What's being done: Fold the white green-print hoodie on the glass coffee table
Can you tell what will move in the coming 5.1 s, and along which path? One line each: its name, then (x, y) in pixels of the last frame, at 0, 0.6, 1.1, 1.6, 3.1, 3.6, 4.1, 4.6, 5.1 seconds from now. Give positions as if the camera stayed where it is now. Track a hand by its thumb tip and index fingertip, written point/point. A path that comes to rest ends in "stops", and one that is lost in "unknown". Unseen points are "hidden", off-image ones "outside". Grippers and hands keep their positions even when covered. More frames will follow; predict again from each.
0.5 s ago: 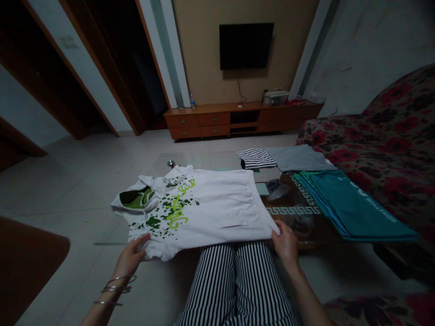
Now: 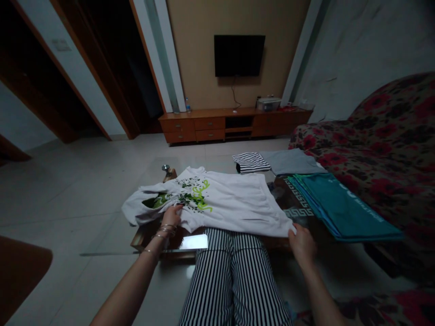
white hoodie with green print: (212, 201) (211, 208) (206, 220) (208, 218) (230, 198) (226, 207) (222, 217) (202, 202) (193, 217)
left hand: (175, 219)/(181, 208) (158, 246)/(161, 235) (142, 280)/(143, 269) (171, 231)/(173, 224) (273, 181)/(274, 171) (193, 200)/(194, 194) (123, 215)/(121, 216) (115, 216)/(112, 219) (132, 227)/(136, 215)
right hand: (292, 230)/(293, 227) (288, 233)/(290, 234) (285, 253)/(285, 255) (290, 253)/(281, 252) unknown

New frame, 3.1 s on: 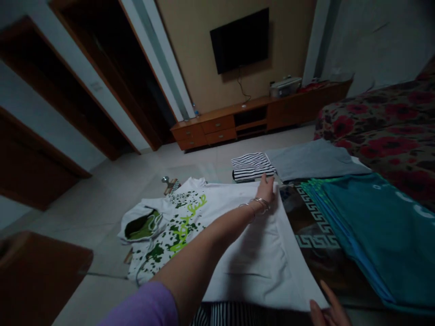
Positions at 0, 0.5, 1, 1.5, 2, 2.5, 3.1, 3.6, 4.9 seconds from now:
white hoodie with green print: (214, 217) (209, 229) (204, 242) (173, 228) (167, 244) (154, 246) (181, 238) (190, 224) (183, 258)
left hand: (271, 193)/(273, 179) (164, 225)/(167, 217) (103, 240)/(103, 240) (93, 243)/(93, 244) (112, 251)/(117, 239) (117, 244)/(121, 246) (112, 224)/(110, 225) (113, 228)/(111, 224) (145, 222)/(155, 214)

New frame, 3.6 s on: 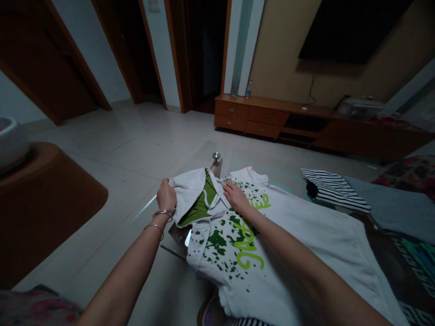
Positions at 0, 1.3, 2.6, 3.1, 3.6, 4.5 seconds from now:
white hoodie with green print: (275, 226) (313, 283) (298, 275) (300, 278) (286, 257) (297, 272)
left hand: (171, 188)/(169, 181) (284, 220)/(277, 209) (212, 321)/(207, 292) outside/(217, 305) outside (209, 322)/(197, 282)
right hand: (224, 193)/(222, 188) (343, 293)/(327, 280) outside outside outside outside

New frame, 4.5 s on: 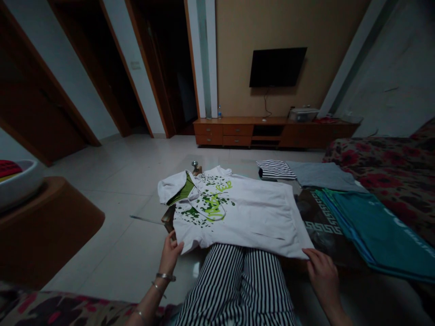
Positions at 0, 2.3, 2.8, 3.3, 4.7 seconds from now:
white hoodie with green print: (235, 211) (241, 204) (236, 207) (237, 204) (234, 219)
left hand: (185, 241)/(179, 231) (218, 171)/(216, 174) unknown
right hand: (309, 261)/(304, 251) (296, 197)/(295, 198) (295, 200)/(297, 202) (296, 202)/(295, 199) unknown

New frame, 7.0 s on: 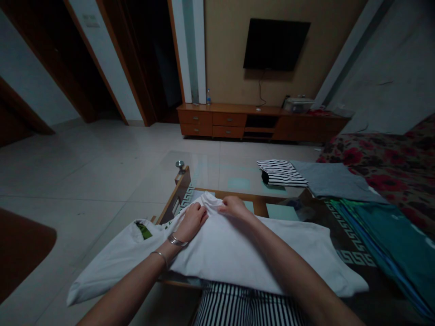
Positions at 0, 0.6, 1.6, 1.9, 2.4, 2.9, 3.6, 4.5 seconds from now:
white hoodie with green print: (221, 251) (221, 250) (230, 242) (237, 242) (258, 248) (256, 247) (269, 251) (260, 236)
left hand: (208, 215)/(206, 215) (207, 215)/(208, 211) (205, 192)/(204, 193) (212, 196)/(219, 191) (224, 203)/(233, 202) (224, 207)/(231, 206) (232, 210)/(231, 207) (234, 199)/(230, 198)
right hand: (220, 208)/(224, 210) (225, 205)/(224, 202) (226, 196)/(228, 197) (274, 212)/(270, 211) (318, 230)/(313, 226) (323, 232)/(324, 237) (340, 246)/(337, 245) (323, 220)/(321, 214)

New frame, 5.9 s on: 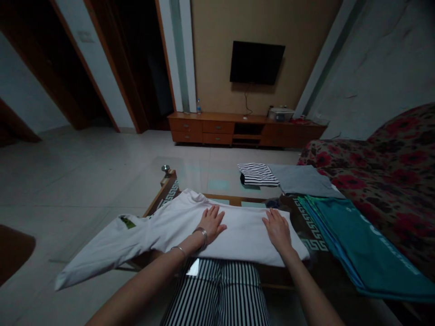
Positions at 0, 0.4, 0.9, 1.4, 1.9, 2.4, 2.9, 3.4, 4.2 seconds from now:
white hoodie with green print: (200, 228) (200, 228) (198, 237) (186, 232) (184, 234) (184, 236) (190, 234) (191, 232) (186, 235)
left hand: (225, 225)/(224, 213) (208, 210)/(205, 204) (204, 217)/(203, 207) (177, 226)/(180, 212) (170, 222)/(173, 213) (163, 216)/(167, 210) (163, 207)/(166, 199) (161, 205)/(164, 203) (158, 207)/(161, 207)
right hand: (265, 219)/(267, 212) (265, 221)/(266, 215) (207, 201)/(208, 192) (182, 198)/(188, 194) (186, 204)/(186, 199) (192, 205)/(188, 206) (202, 206)/(197, 205) (208, 202)/(202, 202) (179, 225)/(179, 224)

